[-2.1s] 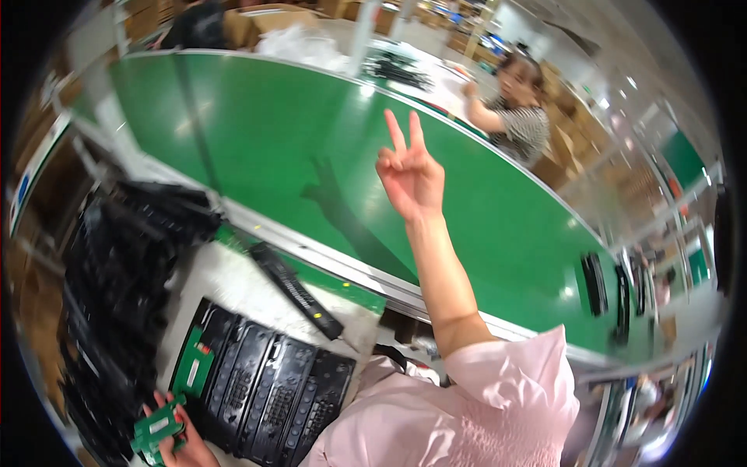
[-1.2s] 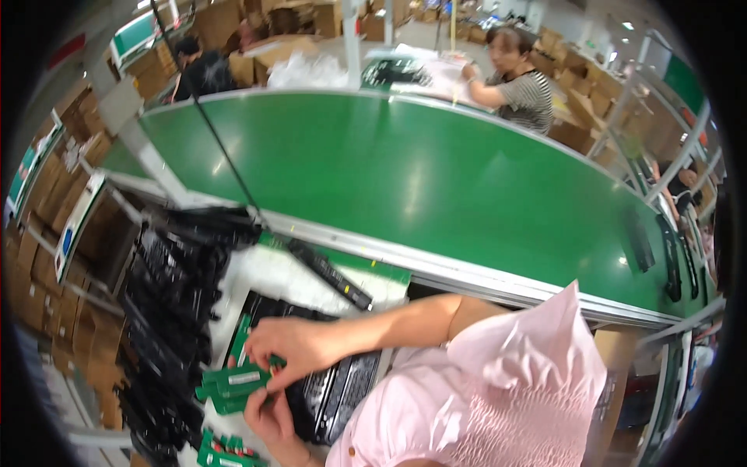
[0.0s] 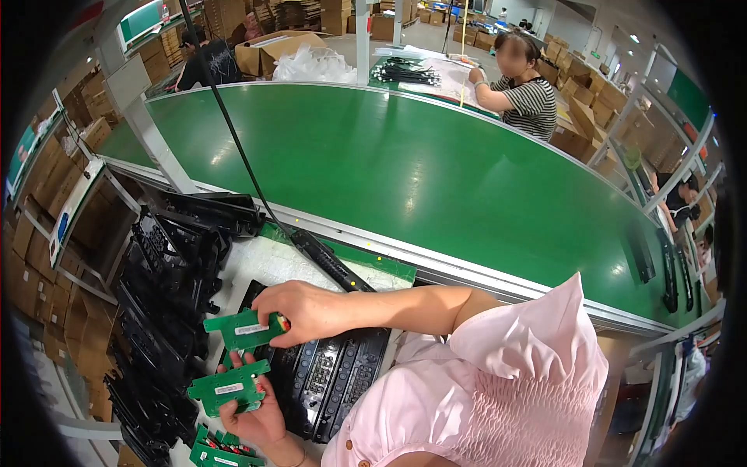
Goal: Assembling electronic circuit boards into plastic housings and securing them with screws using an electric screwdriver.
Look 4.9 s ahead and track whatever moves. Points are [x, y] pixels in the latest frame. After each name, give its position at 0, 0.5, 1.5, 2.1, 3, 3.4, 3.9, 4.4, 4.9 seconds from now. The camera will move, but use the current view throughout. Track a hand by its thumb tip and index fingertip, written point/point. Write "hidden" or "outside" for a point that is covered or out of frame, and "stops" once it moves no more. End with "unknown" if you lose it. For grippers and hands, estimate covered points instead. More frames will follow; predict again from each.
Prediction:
green circuit board: [247, 329] [255, 334] [276, 363] stops
green circuit board: [229, 389] [215, 402] [211, 406] [211, 404] [255, 366] [308, 381] stops
green circuit board: hidden hidden [223, 417] [224, 416] [213, 411] [223, 402] [220, 404] [216, 401] [242, 394]
left hand: [236, 401]/[221, 363] [212, 414]/[204, 376] [197, 409]/[195, 387] [197, 407]/[197, 386] [189, 404]/[195, 376] [197, 394]/[203, 372] [196, 396]/[203, 373] [200, 395]/[207, 368] [218, 392]/[234, 364]
right hand: [280, 342]/[275, 322] [286, 343]/[278, 327] [298, 346]/[279, 346] [295, 334]/[280, 336] [285, 355]/[258, 348] [336, 361]/[312, 362] [335, 350]/[318, 350] [329, 350]/[314, 349] [298, 384]/[274, 372]

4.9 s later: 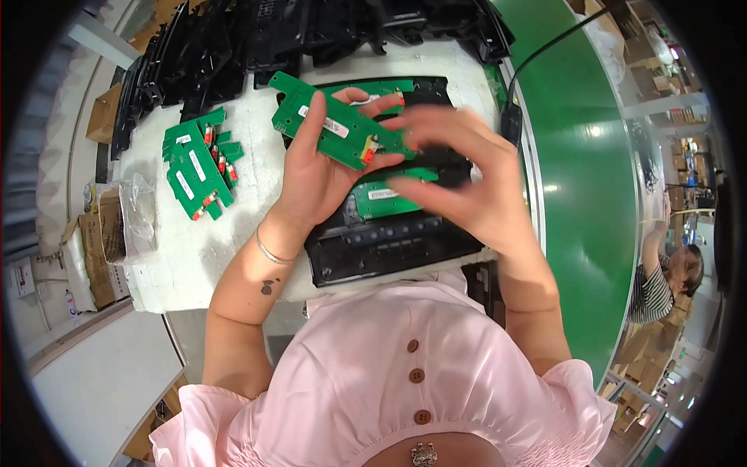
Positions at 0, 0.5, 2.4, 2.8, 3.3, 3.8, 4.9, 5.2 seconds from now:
green circuit board: [329, 124] [404, 235] [396, 241] stops
black electric screwdriver: [511, 123] [511, 123] [511, 123] [511, 123] [511, 123] [511, 123] [511, 123] [512, 157]
left hand: [314, 92]/[370, 95] [317, 188]/[299, 149] [338, 250]/[326, 228] [121, 195]/[120, 186] [123, 183]/[116, 176] [145, 131]/[137, 121] [148, 93]/[143, 73] [129, 160]/[133, 136]
right hand: [422, 193]/[430, 155] [447, 250]/[445, 222] [459, 263]/[457, 239] [507, 236]/[489, 217] [554, 193]/[575, 124] [645, 199]/[660, 161] [588, 188]/[576, 133] [505, 122]/[542, 103]

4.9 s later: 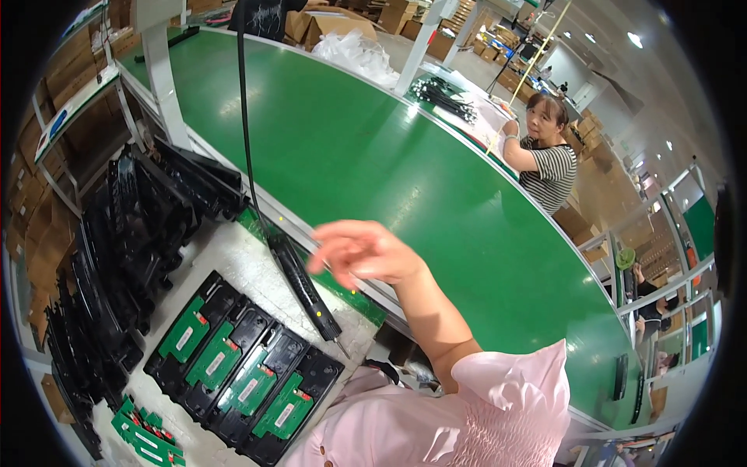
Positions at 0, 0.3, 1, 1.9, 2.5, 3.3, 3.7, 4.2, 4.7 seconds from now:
black electric screwdriver: [305, 288] [312, 275] [336, 262] [281, 390] [175, 235] [159, 237] [169, 274] [166, 357] [144, 253]
handful of small black screws: hidden hidden hidden [251, 383] [211, 354] hidden hidden [209, 359] [204, 373]
left hand: [79, 390]/[65, 375] [107, 446]/[97, 430] [217, 374]/[223, 363] [233, 360]/[244, 355] [197, 334]/[209, 318] [185, 297]/[192, 292] [181, 304]/[188, 296] [183, 335]/[206, 328] [187, 352]/[200, 350]
right hand: [357, 272]/[315, 234] [282, 257]/[299, 205] [326, 265]/[314, 220] [322, 418]/[290, 390] [163, 240]/[157, 215] [148, 253]/[147, 245] [165, 253]/[152, 215] [178, 355]/[145, 313] [134, 261]/[127, 247]

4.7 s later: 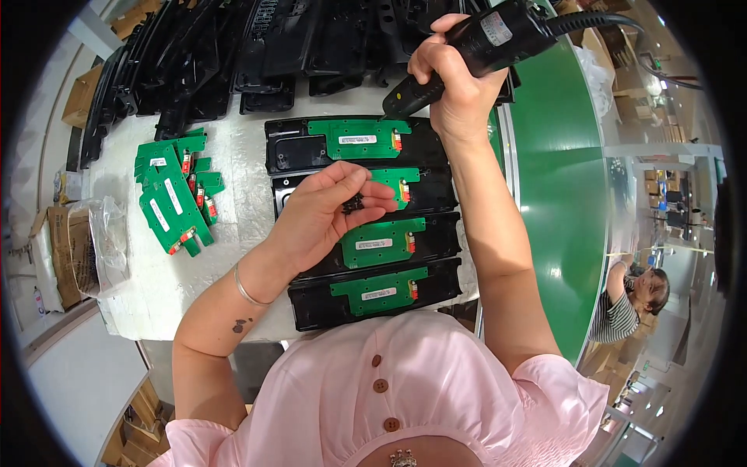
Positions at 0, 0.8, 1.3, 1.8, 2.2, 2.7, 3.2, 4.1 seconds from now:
black electric screwdriver: [467, 56] [459, 37] [543, 159] [532, 157] [533, 127] [535, 120] [433, 50] [383, 36]
handful of small black screws: [353, 203] hidden hidden [336, 211] [321, 199] [309, 184] [296, 167] hidden
left hand: [355, 167]/[373, 178] [347, 169]/[357, 164] [301, 166]/[324, 165] [334, 175]/[357, 168] [321, 174]/[339, 169] [358, 194]/[370, 186] [304, 136]/[317, 129] [273, 130]/[284, 115]
right hand: [435, 44]/[438, 26] [420, 35]/[423, 27] [495, 189]/[517, 136] [488, 179]/[529, 149] [490, 153]/[516, 119] [485, 103]/[484, 76] [396, 29]/[410, 13] [346, 41]/[345, 34]

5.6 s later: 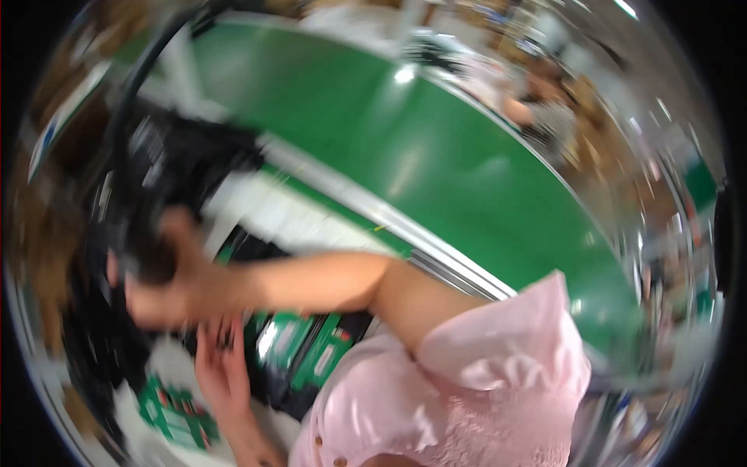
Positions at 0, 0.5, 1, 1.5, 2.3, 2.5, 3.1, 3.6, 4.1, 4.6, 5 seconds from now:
black electric screwdriver: [146, 251] [138, 279] [131, 287] [109, 281] [165, 306] [168, 298] [198, 218] [184, 235] [164, 249] [188, 255] [180, 255]
handful of small black screws: [224, 339] [238, 337] [236, 341] hidden hidden hidden [263, 347] [256, 342] hidden hidden hidden
left hand: [197, 332]/[212, 310] [219, 314]/[229, 306] [219, 318]/[225, 304] [194, 353]/[197, 332] [192, 340]/[194, 334] [198, 333]/[209, 315] [250, 325]/[261, 319] [244, 321]/[249, 311] [213, 332]/[218, 321] [203, 333]/[210, 323] [204, 328]/[211, 321]
right hand: [134, 303]/[123, 263] [113, 283]/[109, 268] [114, 299]/[113, 289] [116, 333]/[97, 296] [160, 361]/[143, 331] [178, 346]/[148, 313] [174, 237]/[167, 214] [171, 259]/[163, 241] [164, 283]/[158, 266] [176, 320]/[159, 288] [174, 322]/[159, 293]

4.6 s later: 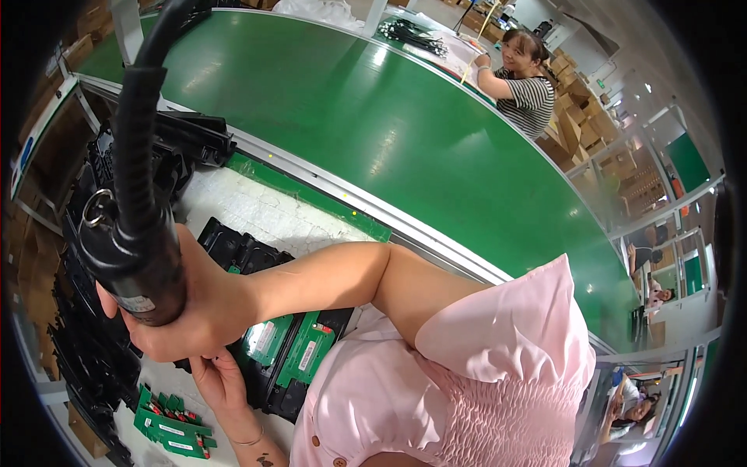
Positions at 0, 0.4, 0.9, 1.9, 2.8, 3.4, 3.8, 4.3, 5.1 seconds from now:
black electric screwdriver: [138, 271] [130, 272] [172, 244] [227, 174] [217, 185] [221, 190] [219, 194] [164, 189] [137, 230]
handful of small black screws: hidden hidden [234, 341] hidden hidden hidden hidden [175, 362] [185, 365]
left hand: [183, 344]/[187, 332] [183, 338]/[188, 330] [200, 331]/[215, 312] [180, 341]/[186, 339] [179, 343]/[182, 342] [169, 344]/[175, 340] [174, 353]/[177, 348] [154, 352]/[152, 338] [164, 354]/[164, 340]
right hand: [137, 338]/[115, 309] [134, 340]/[116, 313] [150, 292]/[146, 275] [202, 215]/[208, 165] [196, 229]/[204, 173] [198, 235]/[194, 189] [194, 234]/[192, 192] [141, 199]/[135, 173] [124, 248]/[120, 236]

